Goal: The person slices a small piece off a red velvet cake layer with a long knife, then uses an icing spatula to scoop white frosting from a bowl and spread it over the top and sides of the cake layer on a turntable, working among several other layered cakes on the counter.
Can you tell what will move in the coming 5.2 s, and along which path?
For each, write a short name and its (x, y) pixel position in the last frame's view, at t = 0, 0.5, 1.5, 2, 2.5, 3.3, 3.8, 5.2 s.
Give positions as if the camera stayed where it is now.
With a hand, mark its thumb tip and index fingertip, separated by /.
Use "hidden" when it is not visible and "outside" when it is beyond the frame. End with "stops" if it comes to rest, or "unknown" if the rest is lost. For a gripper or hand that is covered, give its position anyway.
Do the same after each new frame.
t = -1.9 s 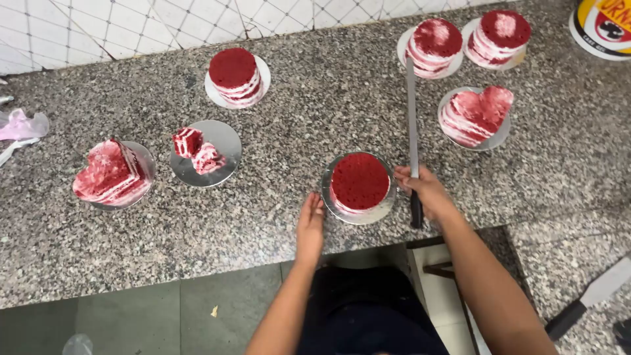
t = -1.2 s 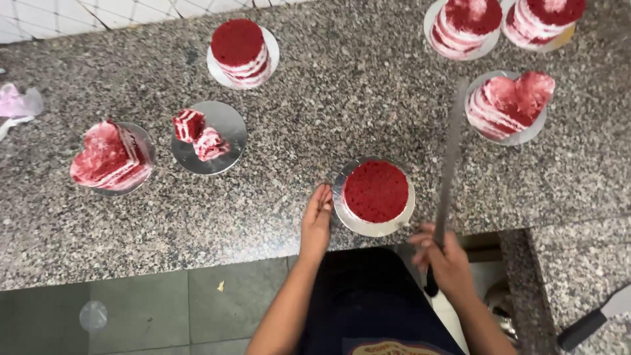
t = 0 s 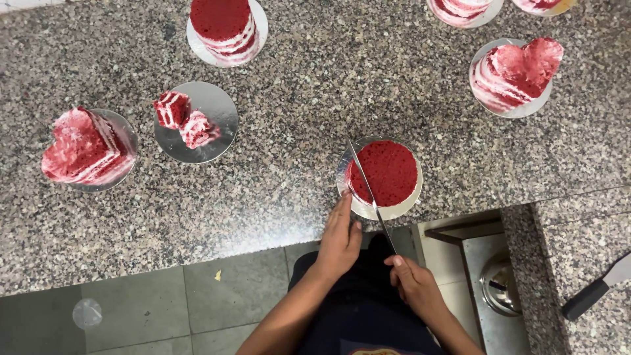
right hand: (399, 259)/(386, 266) (396, 259)/(384, 265) (394, 260)/(382, 266) (396, 262)/(385, 268) (395, 262)/(383, 268) (392, 259)/(381, 266) (392, 259)/(381, 264) (387, 252)/(378, 259)

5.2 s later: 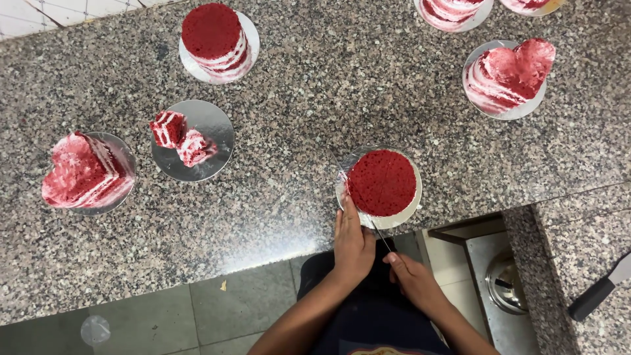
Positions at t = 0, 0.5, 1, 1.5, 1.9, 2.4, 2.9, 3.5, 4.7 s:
long knife with black handle: (375, 226) (374, 224) (367, 219) (355, 214) (362, 201) (394, 203) (400, 226) (447, 171) (417, 151)
round red velvet cake on silver board: (381, 184) (381, 184) (381, 184) (381, 184) (381, 184) (381, 184) (381, 184) (393, 180) (368, 174)
small red velvet cake slice: hidden hidden (354, 203) (332, 192) (284, 185) (282, 163) (289, 160) stops
left hand: (366, 231)/(346, 198) (365, 231)/(345, 197) (370, 223)/(342, 195) (322, 209)/(322, 184) (268, 200)/(277, 178) (283, 187)/(268, 168) (333, 198)/(326, 176) (338, 169)/(335, 155) (310, 175)/(310, 163)
right hand: (393, 256)/(385, 264) (392, 252)/(385, 265) (388, 252)/(379, 263) (377, 245)/(377, 254) (387, 246)/(375, 251) (415, 252)/(410, 244) (422, 265)/(425, 242) (429, 214)/(430, 196) (414, 202)/(410, 184)

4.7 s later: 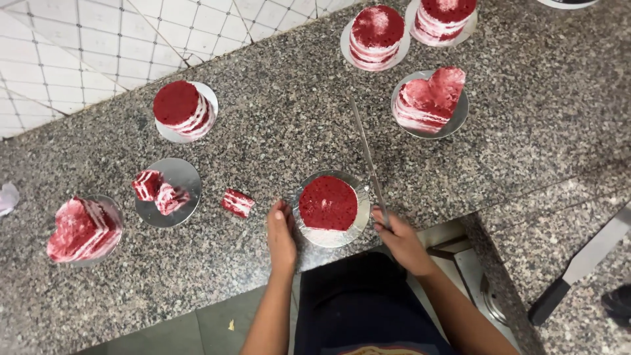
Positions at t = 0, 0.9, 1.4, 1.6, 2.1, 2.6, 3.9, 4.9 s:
long knife with black handle: (375, 179) (403, 180) (398, 191) (399, 199) (385, 225) (385, 228) stops
round red velvet cake on silver board: (328, 206) (344, 204) (350, 213) (353, 217) (359, 212) stops
left hand: (274, 213)/(279, 200) (295, 229)/(292, 217) (295, 218)/(292, 204) (302, 220)/(296, 205) (389, 264)/(374, 223) (387, 260)/(381, 220) unknown
right hand: (378, 228)/(373, 211) (406, 214)/(399, 211) (402, 231)/(394, 214) (406, 245)/(399, 224) (402, 271)/(391, 263) (399, 273)/(389, 265) stops

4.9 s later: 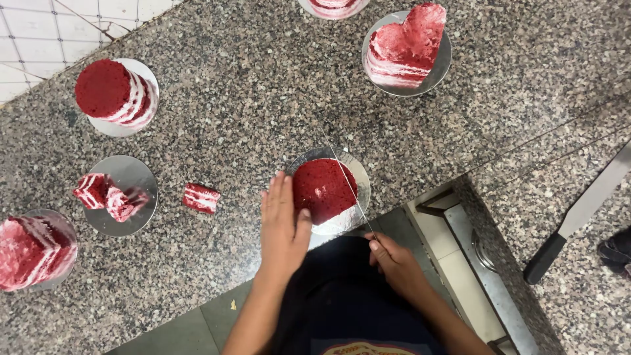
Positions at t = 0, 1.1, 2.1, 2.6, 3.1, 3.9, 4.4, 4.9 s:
left hand: (304, 212)/(287, 177) (348, 223)/(343, 189) (347, 228)/(344, 189) (346, 230)/(344, 188) (346, 228)/(344, 187) (344, 222)/(350, 180) stops

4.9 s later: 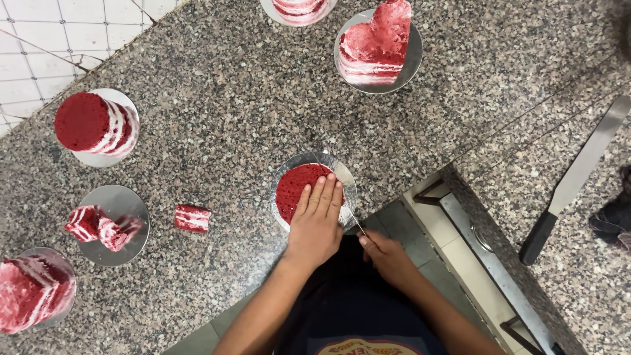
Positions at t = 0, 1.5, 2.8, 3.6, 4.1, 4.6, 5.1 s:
long knife with black handle: (350, 211) (355, 205) (398, 242) (395, 237) (439, 267) (468, 260) (464, 256)
red velvet cake slice: hidden (344, 189) (351, 176) (354, 174) (349, 176) (347, 177) (351, 167)
left hand: (337, 223)/(336, 182) (346, 173)/(342, 173) (353, 200)/(355, 173) (352, 196)/(355, 178) (331, 182)/(353, 174) (334, 174)/(350, 173) (340, 166)/(353, 161)
right hand: (363, 239)/(358, 238) (369, 230)/(363, 232) (419, 269)/(411, 264) (416, 266)/(408, 260) (460, 310)/(453, 302) (492, 308)/(477, 299) (487, 302)/(471, 292)

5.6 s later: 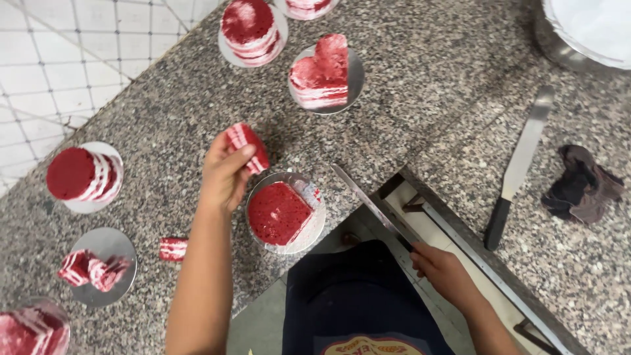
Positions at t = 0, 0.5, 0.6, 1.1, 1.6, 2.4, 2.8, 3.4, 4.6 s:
long knife with black handle: (387, 224) (366, 193) (363, 191) (366, 197) (395, 228) (385, 229) (403, 244) (402, 254) (355, 244)
red velvet cake slice: (247, 148) (209, 254) (213, 265) stops
left hand: (255, 151)/(250, 133) (192, 257)/(196, 245) (195, 268)/(201, 255) (192, 275)/(203, 260) (188, 275)/(201, 258) (187, 275)/(200, 257) (186, 276)/(201, 257) (187, 275)/(202, 257) (187, 277)/(207, 257)
right hand: (414, 255)/(409, 249) (390, 202)/(397, 209) (387, 199)/(391, 204) (392, 206)/(397, 213) (418, 241)/(425, 243) (407, 241)/(413, 252) (429, 260)/(431, 270) (429, 266)/(433, 276) (398, 260)/(380, 241)

